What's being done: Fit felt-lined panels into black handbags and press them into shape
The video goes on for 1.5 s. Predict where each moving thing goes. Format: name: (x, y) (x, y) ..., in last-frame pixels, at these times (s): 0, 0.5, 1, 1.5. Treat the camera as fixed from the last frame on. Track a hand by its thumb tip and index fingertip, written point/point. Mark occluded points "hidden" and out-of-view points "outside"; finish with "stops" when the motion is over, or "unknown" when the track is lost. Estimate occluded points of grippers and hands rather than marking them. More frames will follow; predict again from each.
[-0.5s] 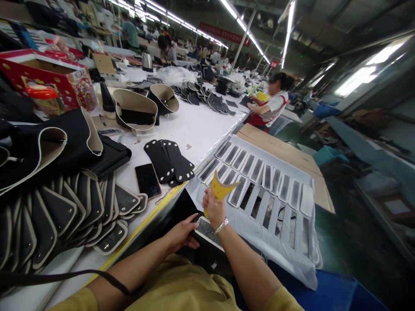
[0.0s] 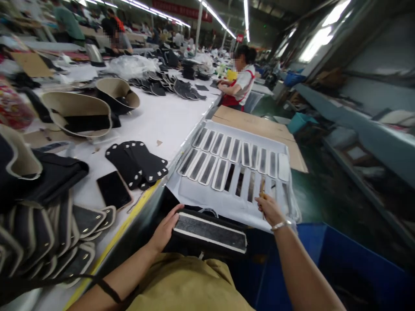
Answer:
yellow plastic forked tool: (263, 197) (262, 204) (266, 213) (266, 213)
black handbag with felt-lined base: (209, 234) (212, 235) (220, 240) (215, 239)
left hand: (175, 212)/(182, 205) (184, 214)/(188, 209) (205, 251)/(211, 218) (207, 254)/(210, 225)
right hand: (253, 194)/(253, 191) (260, 204)/(263, 204) (246, 229)/(236, 230) (220, 257)/(221, 227)

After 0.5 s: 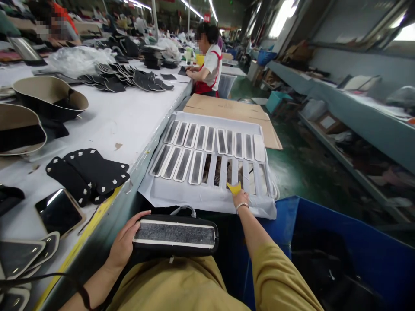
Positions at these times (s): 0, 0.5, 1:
yellow plastic forked tool: (235, 189) (236, 197) (236, 197)
left hand: (139, 222)/(148, 213) (166, 255)/(172, 217) (168, 258)/(172, 226)
right hand: (234, 190)/(237, 188) (209, 221)/(202, 224) (179, 259)/(183, 225)

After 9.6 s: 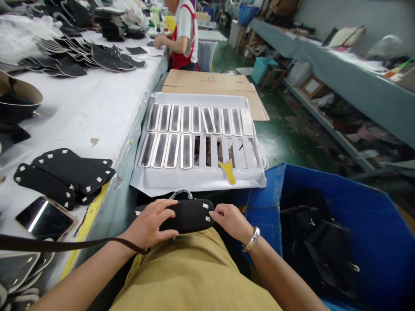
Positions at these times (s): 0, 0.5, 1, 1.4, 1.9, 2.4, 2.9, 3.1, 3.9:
left hand: (174, 229)/(173, 220) (195, 228)/(194, 220) (204, 226)/(204, 216) (205, 227)/(204, 217) (196, 230)/(200, 220) (171, 233)/(176, 217) (171, 232)/(176, 217) (171, 231)/(175, 215) (170, 225)/(179, 195)
right hand: (211, 212)/(219, 221) (213, 212)/(220, 223) (214, 212)/(220, 220) (226, 211)/(229, 221) (212, 216)/(219, 221) (201, 232)/(196, 200) (198, 229)/(192, 204) (198, 227)/(192, 204) (187, 225)/(180, 200)

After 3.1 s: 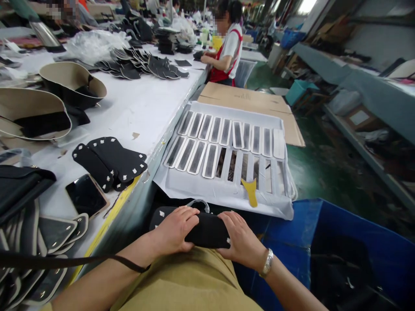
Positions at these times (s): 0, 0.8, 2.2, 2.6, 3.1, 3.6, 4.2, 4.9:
black handbag with felt-lined base: (193, 228) (192, 220) (191, 220) (186, 223) (185, 224) (185, 222) (185, 219) (182, 224)
black panel with four white tabs: (195, 227) (194, 223) (192, 221) (187, 223) (187, 224) (188, 222) (188, 221) (185, 223)
left hand: (191, 242)/(198, 227) (192, 237)/(205, 208) (162, 234)/(175, 196) (155, 234)/(166, 198) (152, 235)/(165, 199) (152, 233)/(155, 196) (151, 214)/(149, 218) (151, 216)/(148, 219)
right hand: (220, 248)/(217, 220) (209, 242)/(204, 212) (186, 235)/(186, 210) (183, 236)/(184, 210) (171, 234)/(173, 209) stops

